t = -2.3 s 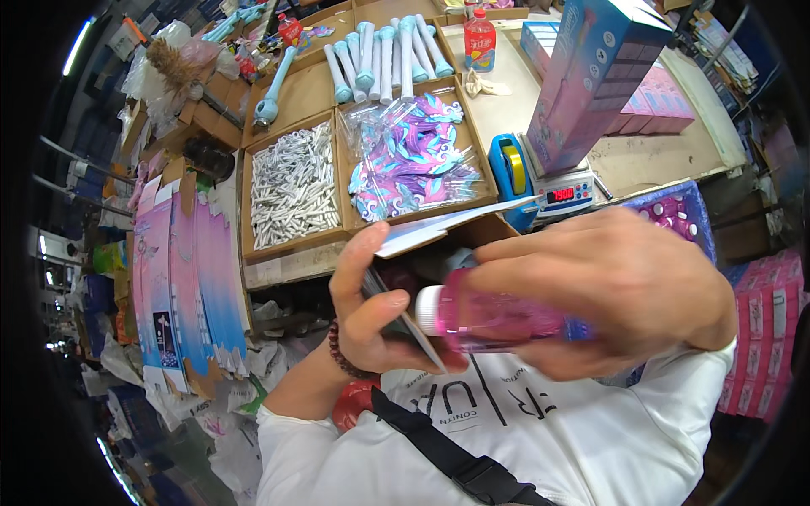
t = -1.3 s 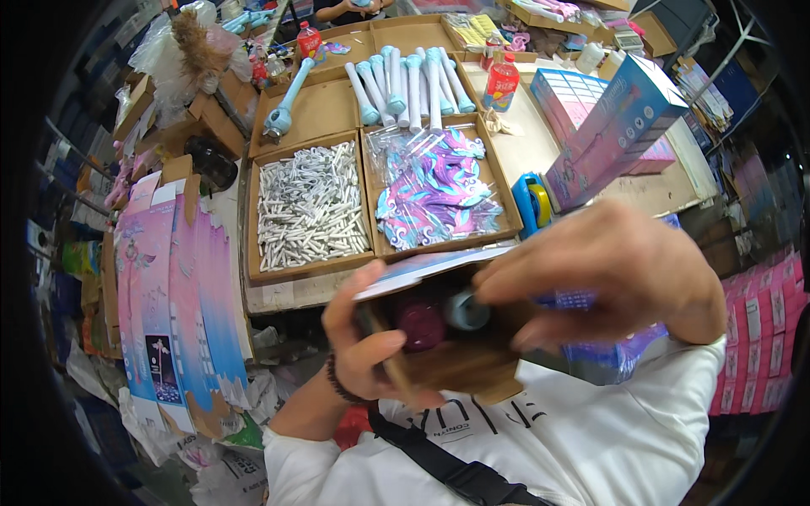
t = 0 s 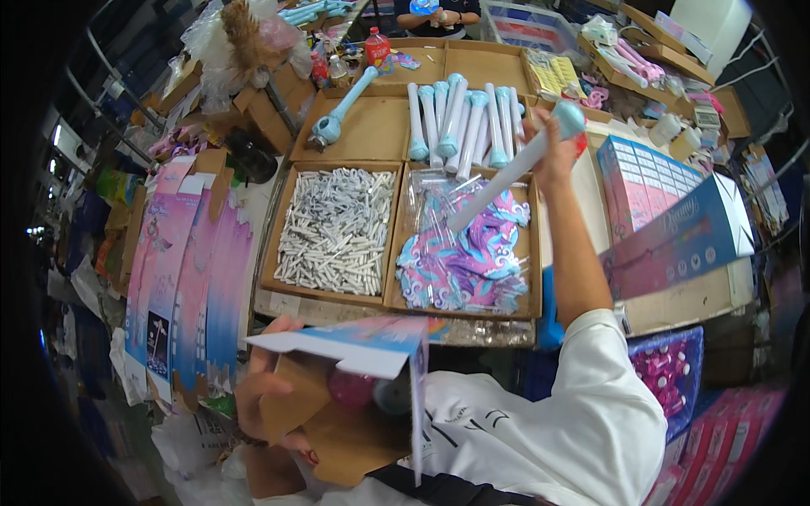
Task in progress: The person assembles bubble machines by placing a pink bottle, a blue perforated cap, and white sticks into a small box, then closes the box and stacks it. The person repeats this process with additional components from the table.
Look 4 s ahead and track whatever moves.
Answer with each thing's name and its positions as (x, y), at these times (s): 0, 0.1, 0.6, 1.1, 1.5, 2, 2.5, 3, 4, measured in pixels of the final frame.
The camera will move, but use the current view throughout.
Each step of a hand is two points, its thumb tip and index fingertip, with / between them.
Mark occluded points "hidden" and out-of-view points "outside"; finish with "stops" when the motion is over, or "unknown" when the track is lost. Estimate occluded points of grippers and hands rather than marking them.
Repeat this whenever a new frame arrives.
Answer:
pink and blue toy box: (348, 392) (348, 401) (354, 435) (368, 442) (350, 428) (343, 419) (334, 423) (359, 403) (365, 397)
pink bottle with white cap: (351, 385) (348, 392) (332, 424) (338, 423) (330, 421) (318, 419) (306, 417) (320, 410) (343, 398)
white tube with blue perforated cap: (516, 167) (536, 181) (631, 444) (387, 464) (380, 402) (356, 401) (328, 398) (380, 382) (386, 403)
left hand: (311, 453)/(284, 388) (316, 459)/(294, 395) (342, 469)/(310, 422) (340, 471)/(315, 426) (345, 472)/(321, 432) (343, 465)/(317, 428) (332, 457)/(309, 404) (351, 267)/(351, 260) (331, 225)/(329, 221)
right hand: (545, 115)/(552, 110) (569, 122)/(595, 105) unknown

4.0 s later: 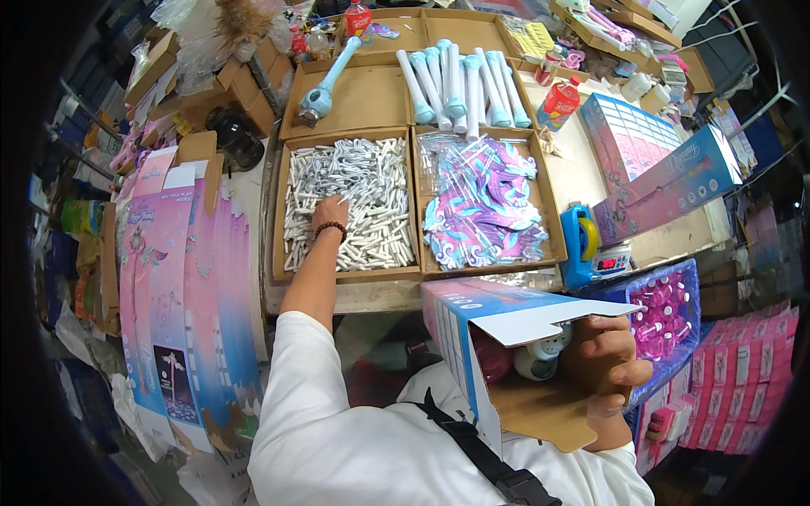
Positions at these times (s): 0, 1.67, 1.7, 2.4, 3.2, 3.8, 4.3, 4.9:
pink and blue toy box: (519, 348) (531, 360) (532, 360) (519, 392) (532, 373) (533, 360) (495, 362) (494, 312)
pink bottle with white cap: (494, 361) (513, 361) (513, 364) (510, 366) (507, 368) (511, 363) (491, 359) (494, 330)
white tube with blue perforated cap: (544, 344) (551, 323) (551, 323) (539, 392) (548, 340) (552, 323) (521, 331) (508, 313)
left hand: (345, 201)/(339, 198) (469, 362)/(494, 360) (463, 353)/(490, 354) (395, 215)/(399, 206) (364, 155)/(342, 123) (484, 429)/(477, 379) (468, 439)/(452, 373) (476, 398)/(431, 345)
right hand: (615, 413)/(613, 370) (593, 392)/(597, 351) (592, 392)/(598, 351) (573, 446)/(584, 424) (586, 411)/(590, 381) (594, 391)/(599, 350) (601, 231)/(592, 219) (523, 204)/(522, 200)

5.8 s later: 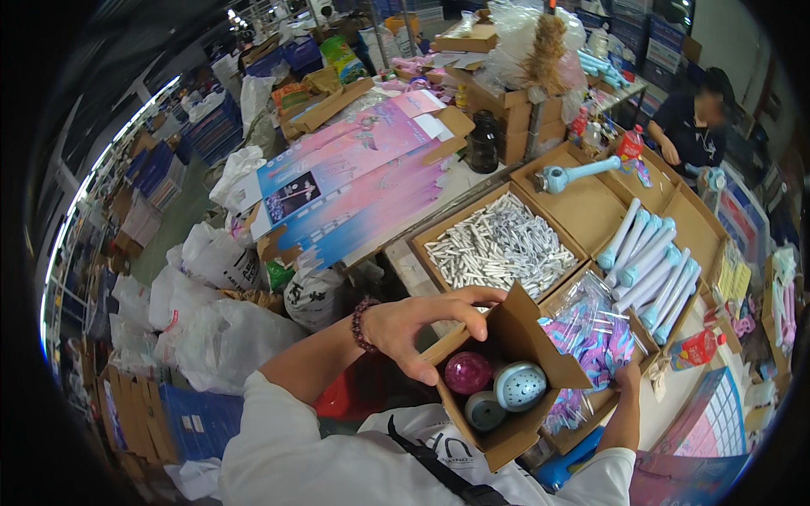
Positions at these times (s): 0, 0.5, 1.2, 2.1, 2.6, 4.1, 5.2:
pink and blue toy box: (500, 377) (501, 379) (483, 391) (455, 418) (472, 428) (472, 415) (480, 408)
pink bottle with white cap: (467, 373) (461, 376) hidden (424, 404) (438, 412) (440, 421) (443, 407)
white tube with blue perforated cap: (518, 386) (515, 388) (496, 398) (470, 420) (487, 431) (491, 430) (492, 419)
purple and blue wing piece: hidden hidden (660, 394) (579, 474) (422, 465) (410, 453) (436, 436)
left hand: (426, 390)/(482, 341) (430, 390)/(483, 342) (443, 404)/(493, 358) (401, 422)/(444, 387) (413, 431)/(468, 378) (421, 434)/(471, 387) (425, 424)/(477, 374)
right hand: (623, 368)/(625, 369) (618, 367)/(624, 364) (629, 392)/(633, 387) unknown

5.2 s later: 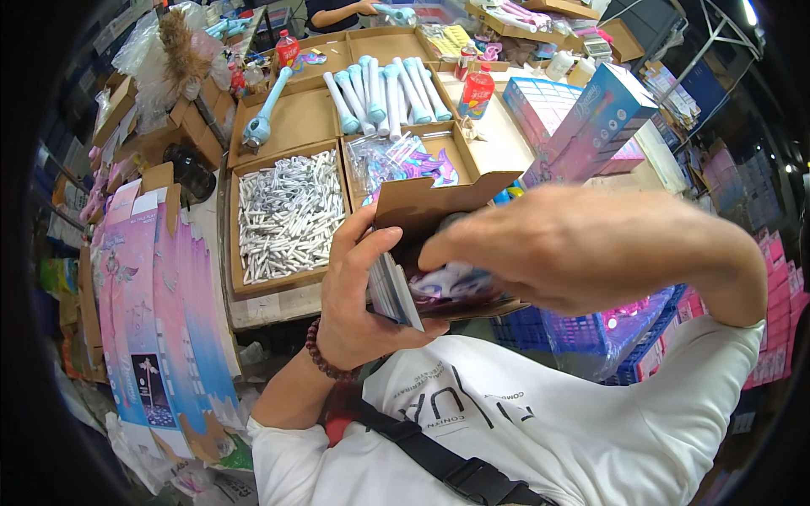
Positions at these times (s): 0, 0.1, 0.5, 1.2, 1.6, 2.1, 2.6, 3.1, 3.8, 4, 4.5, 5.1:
pink and blue toy box: (430, 250) (438, 261) (432, 261) (435, 297) (437, 297) (437, 299) (438, 297) (423, 252) (434, 241) (426, 244) stops
pink bottle with white cap: (418, 287) (416, 286) (409, 287) (414, 293) (417, 293) (423, 299) (413, 288) (403, 277) hidden hidden hidden hidden
white tube with blue perforated cap: (446, 239) (445, 239) (449, 246) (456, 258) (462, 257) (470, 256) (452, 243) (433, 231) hidden hidden hidden hidden
purple and blue wing piece: (453, 281) (503, 256) (454, 295) (475, 288) (422, 327) (433, 332) (428, 314) (423, 297) hidden hidden hidden hidden
left hand: (432, 319)/(393, 233) (432, 325)/(390, 237) (434, 339)/(389, 245) (434, 367)/(389, 272) (439, 362)/(393, 269) (445, 366)/(402, 274) (450, 368)/(406, 272) (421, 324)/(368, 259) (410, 272)/(427, 248) (402, 270)/(461, 277) (422, 270)/(420, 247) (414, 269)/(409, 254)
right hand: (517, 264)/(456, 248) (539, 214)/(469, 193) (512, 288)/(461, 271) (521, 274)/(486, 261) (481, 336)/(468, 315) (506, 345)/(526, 328) (503, 345)/(502, 332) (545, 318)/(531, 193) (498, 246)/(498, 200) (499, 276)/(455, 232) (460, 260)/(454, 254) (447, 264)/(444, 242)

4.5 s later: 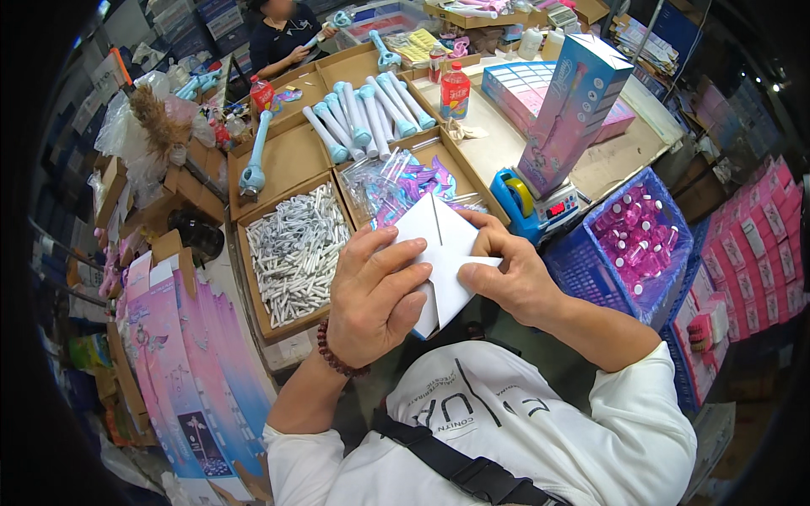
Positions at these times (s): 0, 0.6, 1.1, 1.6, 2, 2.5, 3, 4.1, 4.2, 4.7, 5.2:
pink and blue toy box: (430, 263) (426, 265) (453, 274) (438, 232) (495, 90) (539, 107) (521, 117) (516, 102) (510, 105) (503, 104) (543, 99)
pink and blue toy box: (573, 114) (573, 114) (573, 114) (569, 113) (589, 108) (668, 132) (672, 149) (676, 161) (677, 164) (684, 170) (684, 168)
pink and blue toy box: hidden hidden hidden hidden hidden (531, 112) (531, 112) (531, 112) (531, 112) (531, 112) (564, 98)
pink and blue toy box: hidden hidden hidden hidden hidden (547, 104) (547, 104) (547, 104) (547, 104) (547, 104) (578, 94)
pink and blue toy box: hidden hidden hidden hidden hidden (564, 99) (564, 99) (564, 99) (564, 99) (564, 99) (591, 90)
pink and blue toy box: hidden hidden hidden hidden hidden (582, 94) (582, 94) (582, 94) (582, 94) (582, 94) (605, 86)
pink and blue toy box: hidden hidden hidden hidden hidden (597, 90) (597, 90) (597, 90) (597, 90) (597, 90) (615, 83)
left hand: (427, 291)/(421, 270) (419, 292)/(412, 278) (420, 350)/(421, 242) (441, 286)/(404, 211) (513, 118)/(494, 93) (561, 124)/(521, 69) (536, 183)/(495, 129) (512, 89)/(494, 96) (506, 92)/(490, 101) (499, 90)/(487, 105) (540, 85)/(519, 91)
right hand: (462, 274)/(457, 268) (450, 281)/(445, 258) (486, 250)/(474, 214) (556, 149)/(604, 133) (578, 142)/(606, 123) (650, 176)/(681, 163) (644, 191)/(673, 179) (648, 197)/(671, 192) (648, 200)/(670, 195) stops

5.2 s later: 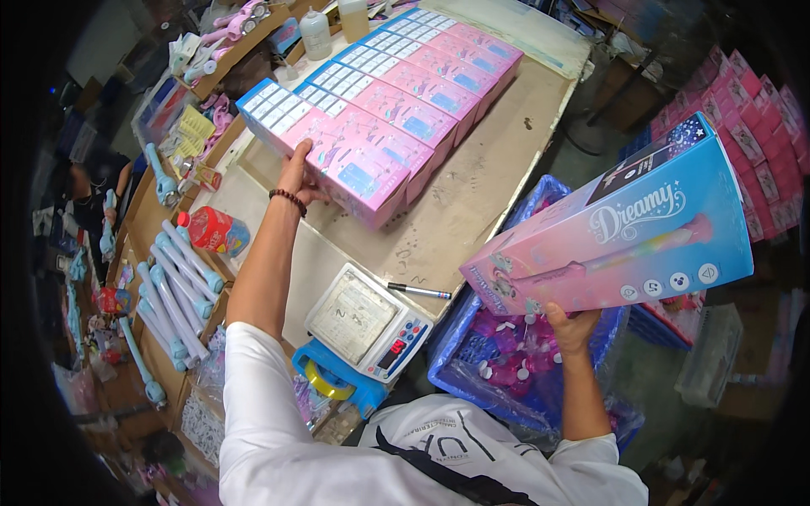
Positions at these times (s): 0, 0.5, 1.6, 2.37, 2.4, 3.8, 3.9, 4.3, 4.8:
pink and blue toy box: (327, 152) (352, 131) (353, 138) stops
pink and blue toy box: (614, 228) (620, 242) (591, 76) (556, 79) (557, 78) (570, 80) (525, 91) (326, 190) (326, 166)
pink and blue toy box: (364, 123) (384, 105) stops
pink and blue toy box: (386, 101) (406, 82) stops
pink and blue toy box: (409, 78) (427, 62) stops
pink and blue toy box: (429, 61) (446, 47) stops
pink and blue toy box: (445, 47) (462, 36) (454, 38) stops
left hand: (309, 138)/(299, 149) (335, 119)/(332, 130) (339, 231)/(317, 215) (333, 241)/(313, 230) (333, 241)/(312, 230) (342, 235)/(314, 224) (340, 233)/(321, 226) (286, 278)/(287, 277) (293, 383)/(294, 380)
right hand: (544, 304)/(577, 273) (545, 312)/(576, 278) (572, 108)/(623, 89) (547, 102)/(589, 77) (547, 102)/(588, 77) (582, 90)/(619, 61) (546, 103)/(571, 57) (332, 200)/(339, 159) (318, 191)/(312, 161)

